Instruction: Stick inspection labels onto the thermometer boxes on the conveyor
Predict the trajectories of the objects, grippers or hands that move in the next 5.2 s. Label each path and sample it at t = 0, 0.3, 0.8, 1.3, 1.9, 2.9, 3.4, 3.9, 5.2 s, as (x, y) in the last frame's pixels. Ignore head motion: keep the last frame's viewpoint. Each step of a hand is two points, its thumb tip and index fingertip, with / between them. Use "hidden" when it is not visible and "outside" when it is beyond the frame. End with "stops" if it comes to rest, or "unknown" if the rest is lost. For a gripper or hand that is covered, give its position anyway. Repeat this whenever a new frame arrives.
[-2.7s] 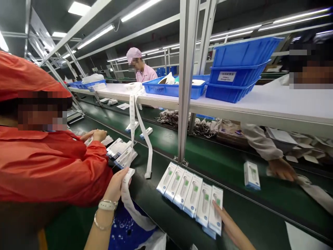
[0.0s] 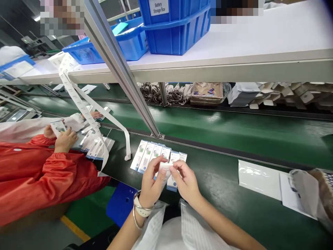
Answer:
batch of thermometer boxes: (156, 160) (156, 160) (156, 160) (156, 160) (156, 160) (157, 164) (184, 178) (181, 175) (195, 119)
short white label strip: (163, 174) (174, 180) (177, 174) (177, 172) (174, 180) (127, 173) (132, 164) hidden hidden
left hand: (164, 170)/(164, 160) (172, 166)/(171, 177) (178, 154)/(177, 160) (178, 152)/(177, 157) (173, 157)/(172, 164) (143, 146)/(146, 146) (134, 143)/(137, 146) (160, 164)/(162, 159) (165, 123)/(167, 124)
right hand: (171, 169)/(171, 171) (178, 173)/(180, 176) (189, 158)/(185, 157) (181, 158)/(175, 153) (178, 160)/(175, 153) (176, 160)/(177, 157) (208, 161)/(199, 163) (201, 170)/(201, 163) (219, 115)/(223, 115)

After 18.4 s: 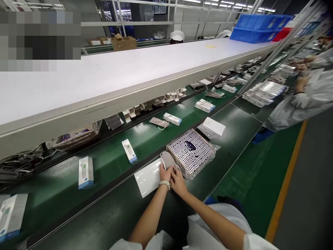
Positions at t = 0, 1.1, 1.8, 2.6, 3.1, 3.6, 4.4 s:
grey drawstring pouch: (168, 160) (209, 187) (219, 227) outside (197, 243) outside (195, 225)
white instruction manual: hidden (183, 199) (188, 214) (188, 214) (188, 214) (185, 218) hidden
left hand: (172, 166)/(167, 165) (182, 199)/(175, 196) (219, 233)/(216, 226) (229, 243)/(215, 231) (204, 241)/(186, 231) (190, 237)/(191, 241) (204, 221)/(204, 227)
right hand: (171, 179)/(169, 169) (205, 182)/(199, 173) (234, 236)/(215, 218) (220, 242)/(219, 248) outside/(196, 248) (197, 222)/(186, 219) unknown

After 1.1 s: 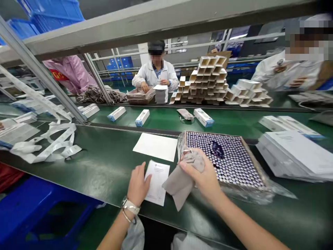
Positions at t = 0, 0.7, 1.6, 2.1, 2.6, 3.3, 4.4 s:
grey drawstring pouch: (185, 177) (153, 237) (121, 248) (119, 205) (113, 215) (137, 201) (178, 162)
white instruction manual: (157, 183) (144, 191) (144, 191) (144, 191) (142, 196) hidden (186, 174)
left hand: (152, 172)/(150, 165) outside/(154, 237) (133, 248)/(138, 214) (121, 203)/(125, 187) (126, 208)/(125, 217) (149, 214)/(143, 221) unknown
right hand: (183, 161)/(186, 152) outside/(156, 213) (133, 241)/outside (116, 237)/(116, 212) (149, 224)/(142, 200) unknown

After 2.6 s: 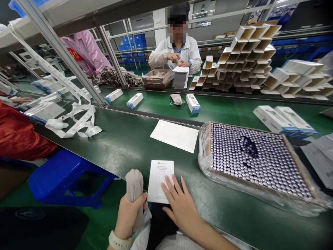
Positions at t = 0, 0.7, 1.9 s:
grey drawstring pouch: (135, 194) (160, 187) (209, 156)
white instruction manual: (161, 181) hidden (219, 170)
left hand: (147, 190)/(146, 197) (173, 201)/(166, 206) unknown

